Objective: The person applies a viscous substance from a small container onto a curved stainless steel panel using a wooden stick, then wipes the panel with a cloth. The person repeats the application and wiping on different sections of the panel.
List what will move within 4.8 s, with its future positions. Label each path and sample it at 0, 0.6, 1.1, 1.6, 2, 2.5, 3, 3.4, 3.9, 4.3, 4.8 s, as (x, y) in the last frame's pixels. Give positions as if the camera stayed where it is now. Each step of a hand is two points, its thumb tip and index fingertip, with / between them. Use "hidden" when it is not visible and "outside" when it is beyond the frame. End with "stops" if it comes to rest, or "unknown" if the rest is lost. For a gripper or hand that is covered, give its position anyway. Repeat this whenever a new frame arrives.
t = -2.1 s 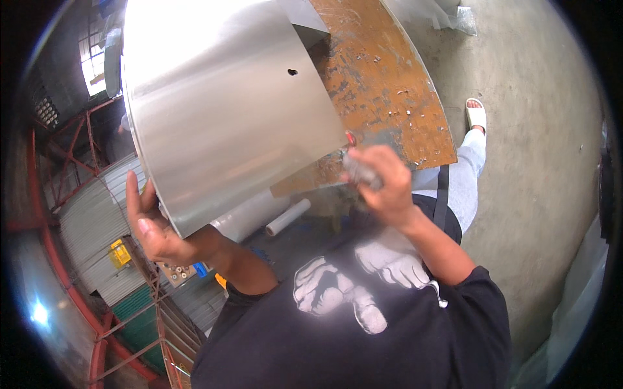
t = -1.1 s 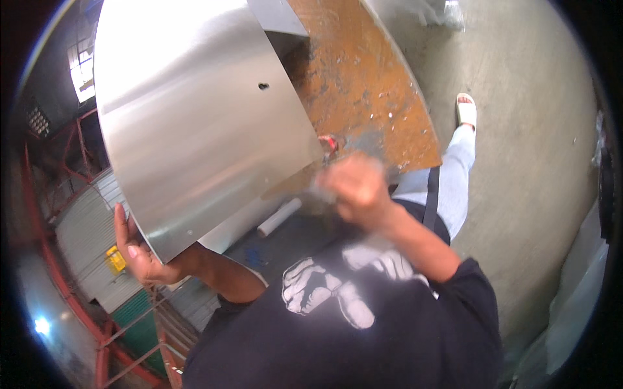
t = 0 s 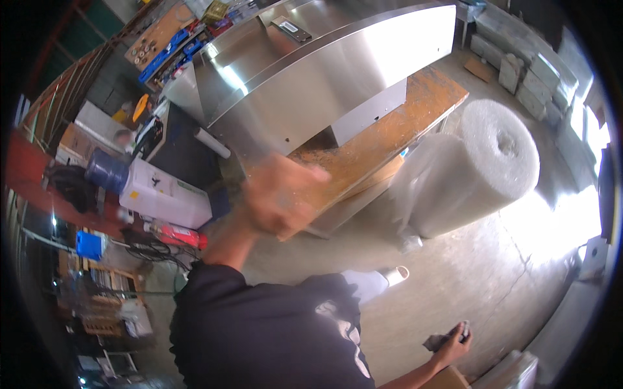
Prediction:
grey wiping cloth: (446, 337) (524, 297) (563, 225) (544, 190) (531, 154) (510, 116) (514, 139) (506, 139) (496, 126) (478, 114) (457, 117)
large bubble wrap roll: (472, 170) (472, 170) (457, 165) (453, 161) (461, 169) (465, 176) (464, 198) (461, 220) (429, 310) (421, 351) (463, 325)
left hand: (302, 194)/(311, 167) (500, 140)/(485, 118) (485, 144)/(471, 125) (482, 138)/(471, 122) (488, 141)/(478, 126) (477, 149)/(466, 135) (467, 176)/(449, 197) (466, 238)/(463, 259) (494, 335)/(490, 336) (468, 382)/(473, 383) (467, 379)/outside
right hand: (462, 325)/(463, 326) (535, 283)/(532, 286) (565, 210)/(563, 213) (543, 176)/(542, 179) (526, 139)/(524, 142) (506, 106)/(499, 108) (508, 129)/(499, 133) (500, 123)/(488, 131) (487, 113)/(484, 120) (471, 93)/(467, 102) (450, 97)/(443, 104)

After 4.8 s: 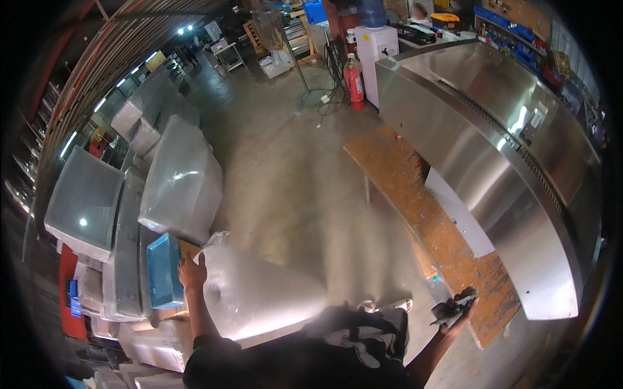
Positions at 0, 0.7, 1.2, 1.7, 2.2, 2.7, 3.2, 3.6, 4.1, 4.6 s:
grey wiping cloth: (452, 307) (477, 343) (444, 362) (526, 330) (558, 313) (500, 319) (491, 313) (474, 311) (471, 309) (498, 317)
left hand: (202, 256)/(188, 255) (305, 191)/(291, 191) (395, 184)/(395, 179) (541, 233)/(553, 221) (560, 238)/(576, 216) (557, 238)/(570, 218) (553, 236)/(570, 214) (551, 235)/(570, 212) (554, 229)/(569, 208) (561, 229)/(571, 206)
right hand: (476, 300)/(468, 290) (487, 336)/(482, 338) (459, 358)/(456, 361) (533, 327)/(531, 335) (566, 307)/(566, 316) (507, 316)/(505, 319) (498, 314)/(495, 313) (481, 316)/(480, 311) (483, 313)/(479, 309) (507, 320)/(504, 318)

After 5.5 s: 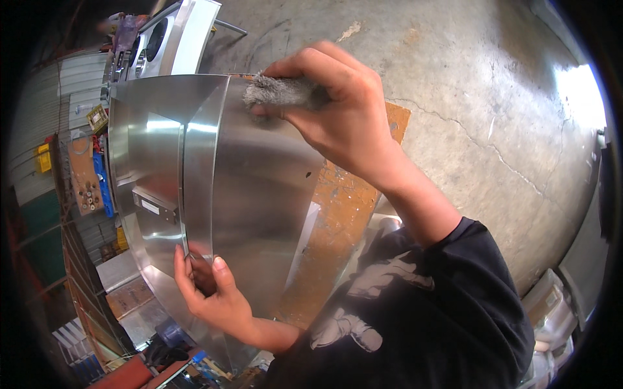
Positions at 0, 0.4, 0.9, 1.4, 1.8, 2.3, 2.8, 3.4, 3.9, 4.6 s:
grey wiping cloth: (280, 93) (282, 84) (361, 46) (314, 102) (263, 110) (400, 101) (379, 144) (386, 134) (389, 137) (383, 138)
left hand: (213, 257)/(179, 247) (217, 257)/(189, 250) (207, 254)/(182, 246) (205, 257)/(181, 249) (211, 255)/(185, 248) (226, 241)/(192, 237) (223, 242)/(190, 237) (214, 244)/(185, 238) stops
right hand: (270, 106)/(275, 71) (266, 106)/(267, 75) (342, 39)/(358, 24) (295, 117)/(316, 73) (252, 114)/(274, 83) (394, 79)/(402, 81) (372, 141)/(369, 129) (375, 136)/(370, 123) (377, 146)/(369, 131) (375, 131)/(378, 125)

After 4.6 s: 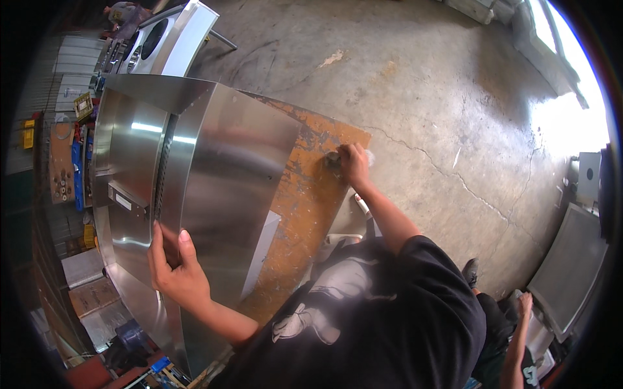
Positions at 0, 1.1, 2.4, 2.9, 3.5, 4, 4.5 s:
grey wiping cloth: (346, 159) (301, 135) (328, 123) (283, 123) (281, 126) (283, 116) (279, 116)
right hand: (339, 152)/(342, 147) (298, 140)/(303, 129) (321, 124)/(325, 120) (278, 129)/(284, 122) (280, 131)/(285, 125) (282, 112)/(289, 112) (275, 121)/(283, 112)

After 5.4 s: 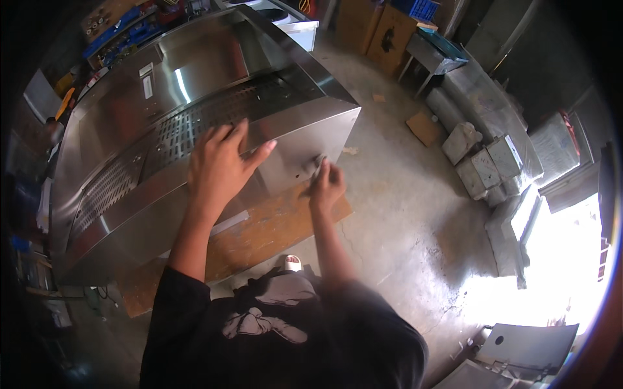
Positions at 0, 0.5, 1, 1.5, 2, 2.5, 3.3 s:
grey wiping cloth: (318, 169) (305, 226) (248, 270) (216, 276) (177, 292) (214, 357) (217, 365)
left hand: (270, 148)/(244, 123) (252, 275)/(244, 253) (211, 323)/(205, 314) (170, 320)/(167, 313) (132, 305)/(128, 298) (134, 277)/(122, 260) (144, 256)/(138, 245)
right hand: (327, 162)/(327, 166) (312, 211)/(311, 216) (242, 261)/(246, 267) (206, 272)/(215, 271) (168, 284)/(178, 283) (210, 347)/(219, 349) (214, 357)/(222, 359)

